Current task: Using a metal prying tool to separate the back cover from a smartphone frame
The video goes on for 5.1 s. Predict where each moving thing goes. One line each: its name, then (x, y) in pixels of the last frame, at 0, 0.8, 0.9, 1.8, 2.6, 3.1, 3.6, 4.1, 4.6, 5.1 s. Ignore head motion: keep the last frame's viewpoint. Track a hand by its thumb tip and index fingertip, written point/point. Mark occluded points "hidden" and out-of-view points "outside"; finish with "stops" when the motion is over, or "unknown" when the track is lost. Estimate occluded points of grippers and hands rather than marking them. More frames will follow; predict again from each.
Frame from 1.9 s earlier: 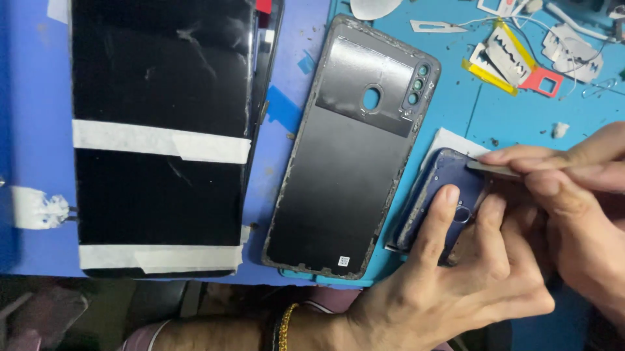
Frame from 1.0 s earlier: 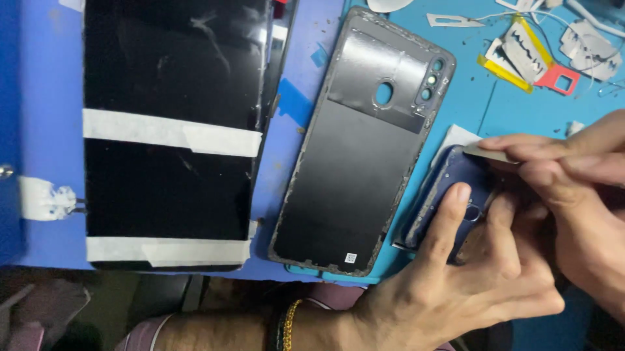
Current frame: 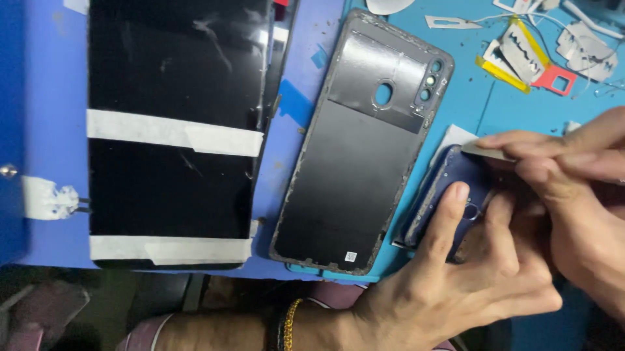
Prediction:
metal scalpel-like prying tool: (549, 165) (561, 171) (565, 184) (553, 170) (560, 180) (558, 174) (554, 175) (561, 171) (550, 169) (553, 175)
right hand: (531, 169)/(507, 176) (521, 163)/(493, 174) (529, 169)/(496, 172) (531, 171)/(503, 172) (517, 168)/(492, 172) (524, 171)/(499, 170) (523, 173)/(491, 158) (549, 173)/(527, 167) (523, 170)/(513, 172) (525, 175)/(512, 171)

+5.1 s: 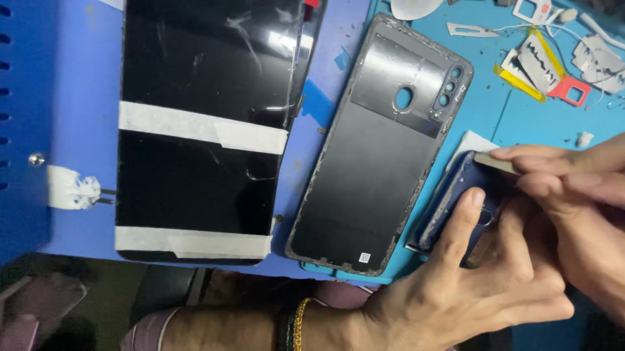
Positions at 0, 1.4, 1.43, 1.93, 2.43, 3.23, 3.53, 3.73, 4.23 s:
metal scalpel-like prying tool: (557, 181) (552, 182) (552, 186) (550, 187) (550, 186) (555, 185) outside outside (492, 142)
left hand: (539, 254)/(532, 255) (545, 257)/(534, 252) (543, 257)/(533, 252) (541, 258)/(533, 255) (539, 261)/(533, 256) (542, 257)/(533, 256) (543, 223)/(541, 257) (527, 238)/(538, 261) (524, 250)/(539, 264)
right hand: (529, 180)/(516, 176) (520, 178)/(509, 172) (519, 179)/(507, 174) (519, 177)/(508, 175) (513, 176)/(502, 172) (521, 172)/(500, 168) outside/(592, 162) (561, 148)/(531, 120) (493, 133)/(482, 144)

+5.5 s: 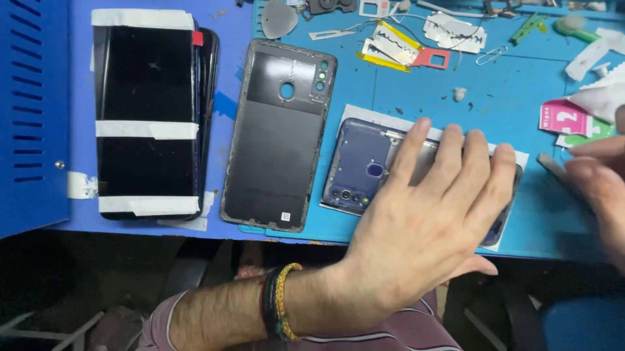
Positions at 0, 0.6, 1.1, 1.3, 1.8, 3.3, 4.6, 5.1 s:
blue smartphone without back cover: (422, 180) (433, 232) (403, 229) (404, 225) (480, 224) (463, 212) stops
metal scalpel-like prying tool: (584, 192) (609, 202) (588, 193) (580, 189) (614, 232) (585, 232) (583, 231) (582, 227)
white foam sheet: (400, 123) (433, 160) (435, 228) (439, 225) (500, 243) (402, 202) stops
left hand: (487, 273)/(502, 150) (472, 278)/(546, 253) (399, 317)/(414, 288) (400, 311)/(421, 287) outside/(489, 265) (524, 207)/(518, 210) stops
right hand: (577, 160)/(570, 158) (598, 190)/(579, 185) unknown

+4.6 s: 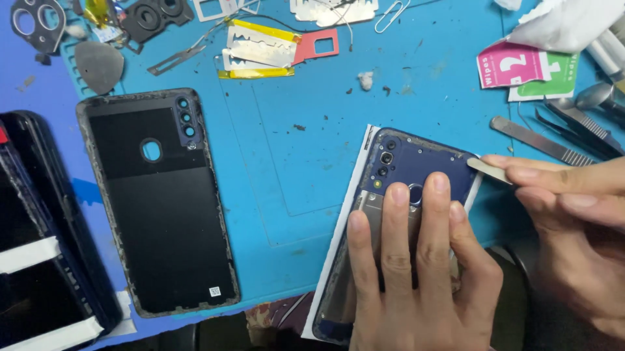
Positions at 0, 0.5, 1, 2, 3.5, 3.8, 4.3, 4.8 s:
metal scalpel-like prying tool: (557, 197) (554, 193) (554, 193) (547, 188) (537, 177) (529, 171) (535, 168) (541, 163)
right hand: (526, 173)/(511, 172) (528, 173)/(513, 172) (526, 173)/(517, 182) (525, 169)/(515, 173) (524, 171)/(535, 173) (520, 170)/(541, 176) (526, 166)/(521, 168) (532, 164)/(515, 162)

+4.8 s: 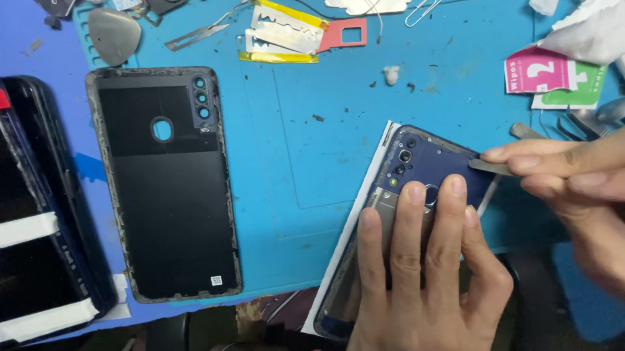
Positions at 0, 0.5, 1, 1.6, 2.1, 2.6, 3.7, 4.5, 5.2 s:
metal scalpel-like prying tool: (557, 179) (558, 184) (551, 179) (556, 184) (552, 189) (548, 184) (549, 180) (563, 203) (560, 196)
right hand: (547, 180)/(530, 177) (547, 185)/(567, 190) (536, 168)/(526, 175) (526, 174)/(513, 170) (524, 172)/(514, 172) (516, 167)/(505, 164) (517, 177)/(503, 167) (546, 197)/(570, 199) (523, 181)/(522, 174)

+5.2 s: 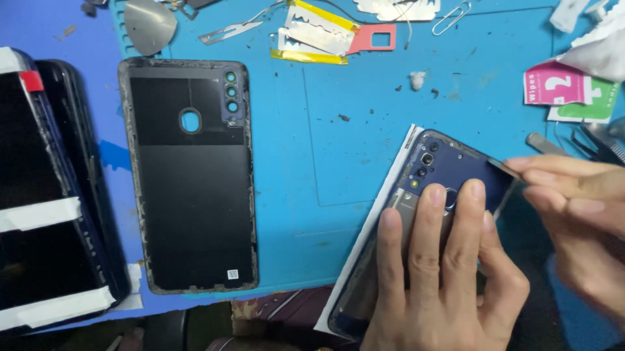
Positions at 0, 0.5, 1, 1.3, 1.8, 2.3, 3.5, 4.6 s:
metal scalpel-like prying tool: (566, 203) (561, 201) (566, 177) (551, 173) (543, 171) (553, 175) (553, 183) (556, 174)
left hand: (490, 229)/(483, 237) (491, 224)/(484, 239) (496, 222)/(484, 236) (490, 223)/(483, 234) (482, 223)/(478, 203) (484, 226)/(479, 203) (480, 223)/(476, 197) (481, 223)/(476, 198)
right hand: (531, 187)/(530, 181) (527, 182)/(513, 174) (542, 168)/(527, 166) (527, 159)/(535, 175) (527, 163)/(514, 170) (522, 164)/(512, 166) (530, 171)/(530, 184) (536, 170)/(535, 181)

